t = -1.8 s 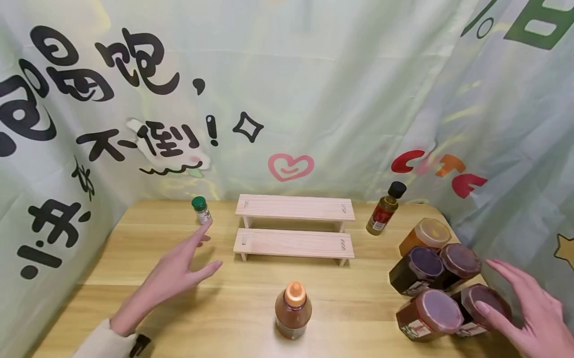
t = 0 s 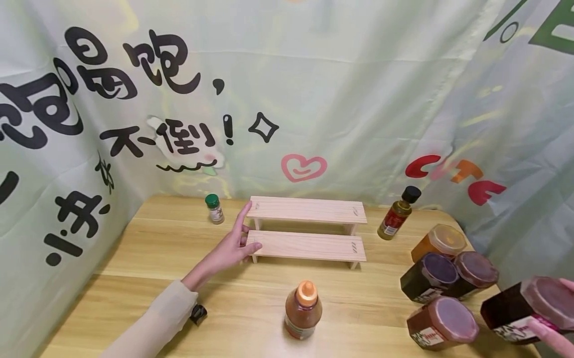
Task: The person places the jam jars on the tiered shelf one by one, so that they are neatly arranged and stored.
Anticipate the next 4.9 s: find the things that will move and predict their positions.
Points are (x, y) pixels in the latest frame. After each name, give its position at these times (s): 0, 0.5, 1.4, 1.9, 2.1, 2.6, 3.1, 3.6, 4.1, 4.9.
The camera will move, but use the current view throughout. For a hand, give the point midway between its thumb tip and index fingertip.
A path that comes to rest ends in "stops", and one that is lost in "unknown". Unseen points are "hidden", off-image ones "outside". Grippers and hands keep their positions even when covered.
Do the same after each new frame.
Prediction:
dark jam jar with magenta label: hidden hidden (469, 222) (408, 200) (385, 195) (334, 186) (299, 189) (289, 192) stops

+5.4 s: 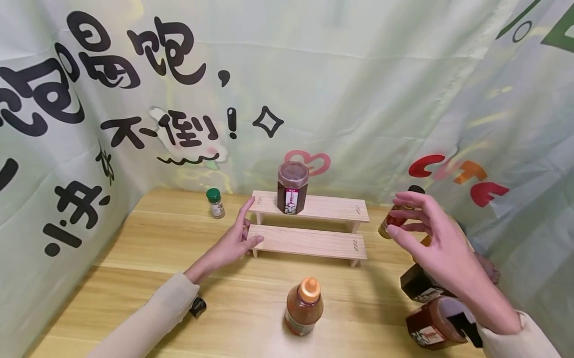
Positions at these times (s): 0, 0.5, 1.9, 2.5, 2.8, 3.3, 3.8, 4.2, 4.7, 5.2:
red jam jar: (437, 324) (437, 324) (444, 320) (432, 316) (420, 313) (409, 287) (400, 251) (385, 227) (363, 205) (345, 195)
right hand: (396, 212) (435, 251) (448, 317) (438, 311) (430, 305) (419, 278) (409, 244) (393, 218) (371, 195) (351, 186)

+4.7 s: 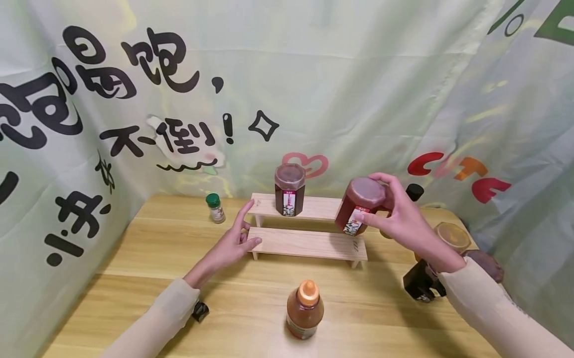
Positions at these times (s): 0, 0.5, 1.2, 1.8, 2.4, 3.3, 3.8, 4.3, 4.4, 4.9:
red jam jar: (360, 206) (342, 196) (338, 193) stops
dark blue-purple jam jar: (422, 282) (422, 282) (422, 282) (422, 282) (422, 282) (422, 282) (422, 282) (435, 273) (435, 274) (425, 275)
right hand: (368, 196) (348, 187) (345, 183) (355, 183) (388, 198) (454, 245) (454, 263) (448, 271) (447, 270) (437, 273)

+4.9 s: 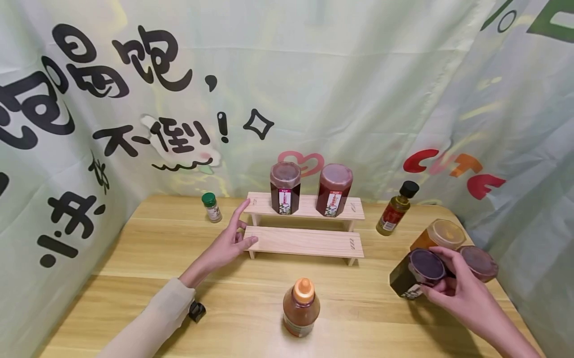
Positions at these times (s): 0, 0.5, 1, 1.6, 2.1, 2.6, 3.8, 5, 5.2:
dark blue-purple jam jar: (417, 273) (415, 274) (406, 275) (400, 276) (386, 265) (358, 247) (293, 233) (267, 226) (265, 226)
right hand: (433, 270) (419, 273) (412, 272) (408, 273) (395, 262) (368, 245) (299, 231) (277, 224) (275, 223)

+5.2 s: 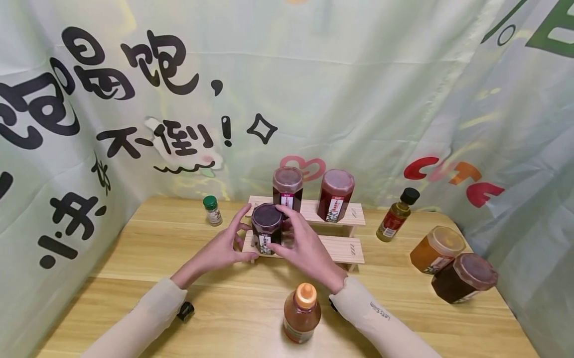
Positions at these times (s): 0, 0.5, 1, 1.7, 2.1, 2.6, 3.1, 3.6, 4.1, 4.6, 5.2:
dark maroon jam jar: (464, 278) (464, 278) (464, 278) (464, 278) (464, 278) (464, 278) (464, 278) (472, 277) (471, 279) (461, 285) (441, 278)
right hand: (277, 227) (280, 228) (306, 227) (373, 225) (419, 230) (465, 243) (478, 260) (475, 271) (471, 274) (455, 279) (433, 270)

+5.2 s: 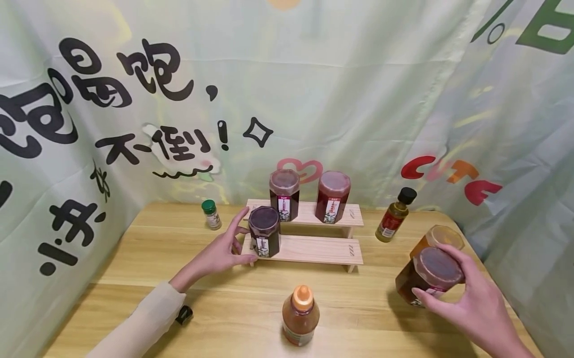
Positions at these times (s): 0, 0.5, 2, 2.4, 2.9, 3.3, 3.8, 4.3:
dark maroon jam jar: (428, 276) (396, 263) (312, 238) (310, 237) (308, 233) stops
right hand: (432, 270) (401, 258) (319, 236) stops

